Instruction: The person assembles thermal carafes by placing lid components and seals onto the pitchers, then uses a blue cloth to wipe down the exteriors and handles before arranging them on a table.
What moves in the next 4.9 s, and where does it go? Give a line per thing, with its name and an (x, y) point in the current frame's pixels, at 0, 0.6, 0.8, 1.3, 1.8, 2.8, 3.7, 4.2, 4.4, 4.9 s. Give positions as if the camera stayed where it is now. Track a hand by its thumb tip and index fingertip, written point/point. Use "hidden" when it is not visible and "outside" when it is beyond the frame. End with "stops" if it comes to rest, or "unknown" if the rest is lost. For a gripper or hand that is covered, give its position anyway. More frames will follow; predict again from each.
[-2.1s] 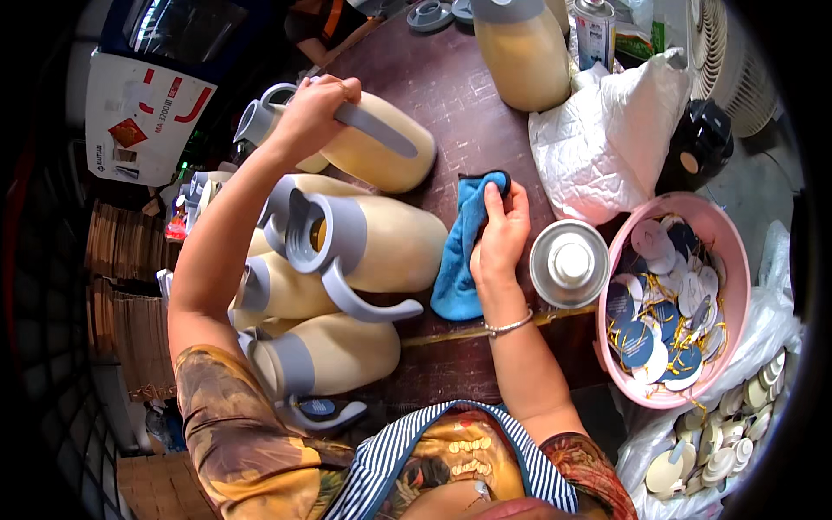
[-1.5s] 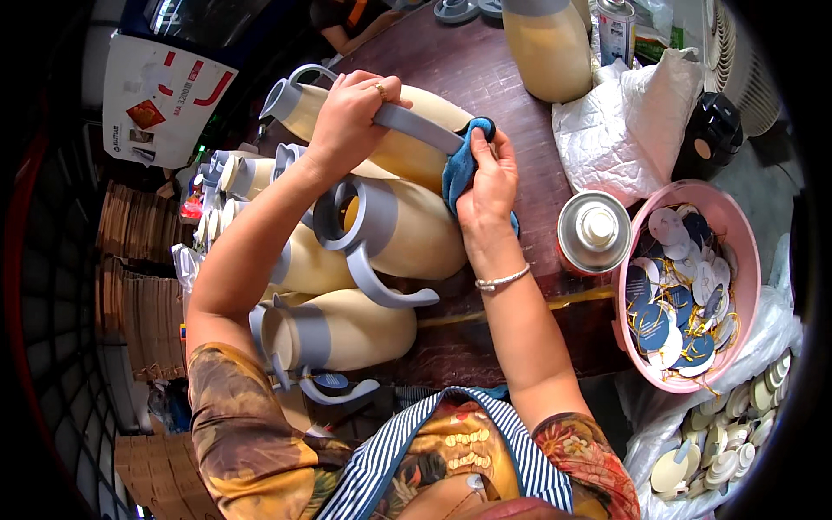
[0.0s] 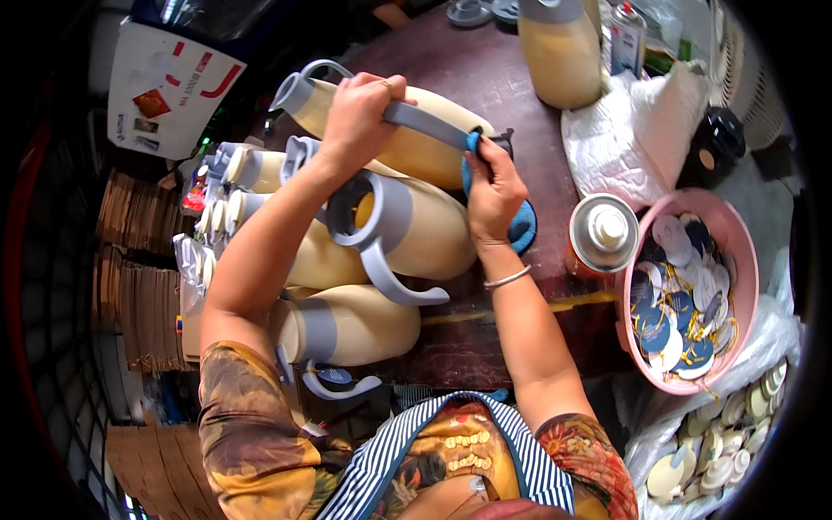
cream carafe with grey handle, no lid: (422, 136) (365, 201) stops
cream carafe with grey handle, no lid: (309, 104) (309, 104) (331, 114) (454, 81) (450, 97) (439, 114) (434, 125) (415, 149) stops
cream carafe with grey handle, no lid: hidden hidden hidden hidden hidden (357, 63) (357, 63) (383, 96) (417, 53) (422, 44)
blue cloth: (501, 195) (512, 210) (509, 203) (514, 165) (533, 158) (496, 150) (510, 197) (508, 186) (521, 180) (500, 134)
left hand: (395, 109)/(395, 100) (349, 31)/(341, 4) (344, 89)/(340, 68) (427, 70)/(434, 46) (450, 91)/(457, 64) (451, 115)/(468, 65) (389, 105)/(405, 71) (405, 65)/(407, 41) (390, 19)/(384, 9) (373, 11)/(366, 3)
right hand: (473, 154)/(483, 149) (530, 162)/(535, 168) (525, 160)/(528, 166) (514, 121)/(522, 107) (489, 115)/(492, 93) (481, 136)/(486, 124) (454, 198)/(463, 165) (520, 161)/(515, 154) (523, 154)/(523, 145) (507, 106)/(521, 89)

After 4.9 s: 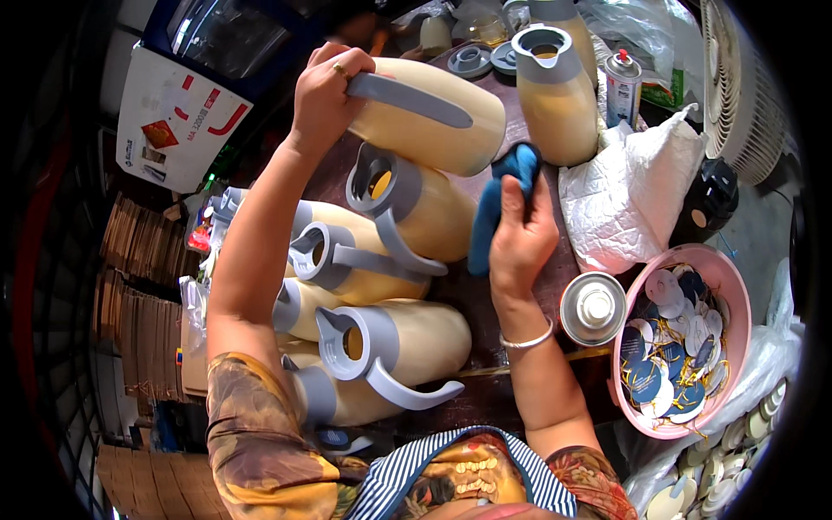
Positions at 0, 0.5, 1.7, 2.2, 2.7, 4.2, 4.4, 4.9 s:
cream carafe with grey handle, no lid: (422, 117) (433, 124) (426, 134) (477, 162) (485, 169) stops
blue cloth: (498, 204) (469, 168) (510, 141) (498, 250) (495, 299) (478, 328) stops
round paper tag with gold string: hidden hidden hidden hidden hidden (474, 498) (468, 498) (432, 396)
left hand: (375, 76)/(368, 68) (407, 100)/(388, 92) (424, 104)/(431, 89) (480, 154)/(499, 153) (312, 291)/(323, 263) outside/(415, 502) (440, 501)/(448, 486) (410, 444)/(402, 427)
right hand: (505, 177)/(519, 156) (503, 135)/(485, 121) (458, 146)/(456, 120) (507, 267)/(506, 251) (488, 325)/(496, 324) (501, 498)/(501, 508) (467, 499)/(480, 503) (426, 397)/(421, 358)

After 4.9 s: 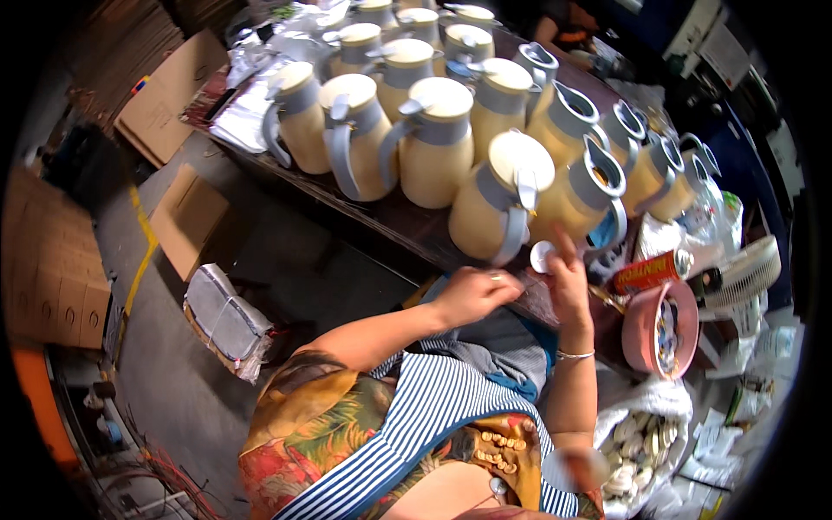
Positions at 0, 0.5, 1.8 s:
round paper tag with gold string: (542, 256) (502, 232) (575, 292)
cream carafe with white lid: (498, 199) (481, 178) (436, 149)
left hand: (503, 285)/(510, 265) (274, 137)/(261, 140) (528, 263)/(533, 266)
right hand: (549, 252)/(554, 224) (504, 222)/(521, 195) (582, 288)/(583, 278)

